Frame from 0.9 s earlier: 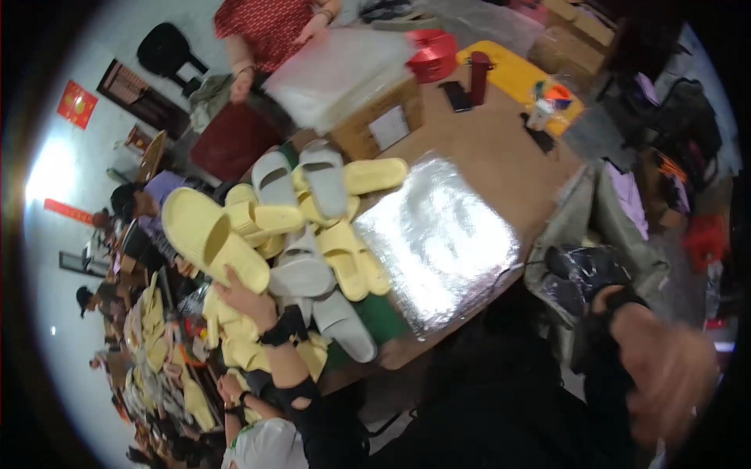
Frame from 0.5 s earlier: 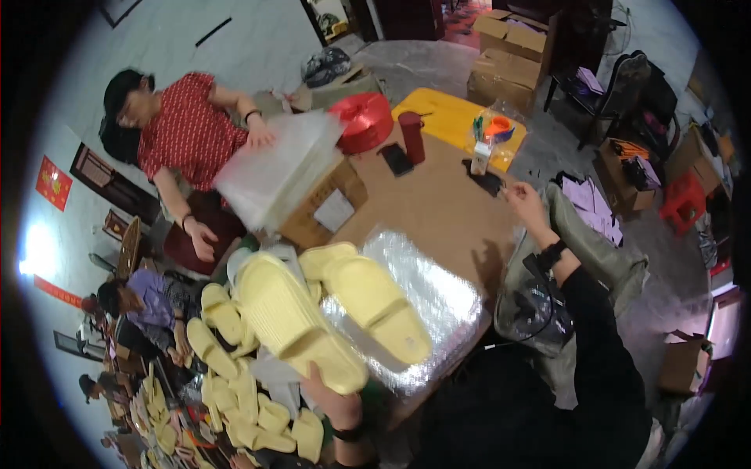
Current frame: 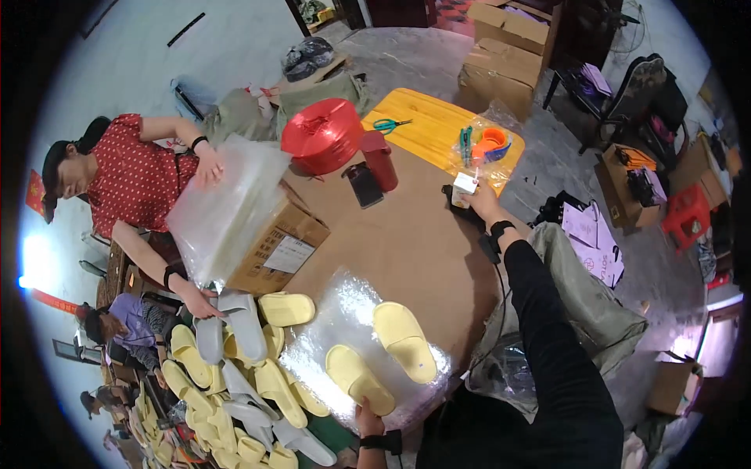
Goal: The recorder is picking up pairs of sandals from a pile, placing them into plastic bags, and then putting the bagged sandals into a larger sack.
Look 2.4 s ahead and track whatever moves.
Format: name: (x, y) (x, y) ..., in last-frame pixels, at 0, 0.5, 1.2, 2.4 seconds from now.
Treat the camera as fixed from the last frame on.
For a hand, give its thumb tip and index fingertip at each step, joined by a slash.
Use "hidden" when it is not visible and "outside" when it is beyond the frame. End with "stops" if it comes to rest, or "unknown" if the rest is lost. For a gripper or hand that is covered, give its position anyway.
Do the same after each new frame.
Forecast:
small white drink carton: (464, 190) (467, 195) (465, 206) (465, 206)
clear crumpled plastic bag: (493, 138) (493, 138) (506, 149) (626, 399)
left hand: (362, 398)/(365, 393) (366, 402)/(349, 401) (392, 422)/(381, 413) (607, 418)/(605, 418)
right hand: (463, 195)/(470, 182) (467, 206)/(473, 194) (526, 168)/(523, 160) (605, 455)/(603, 443)

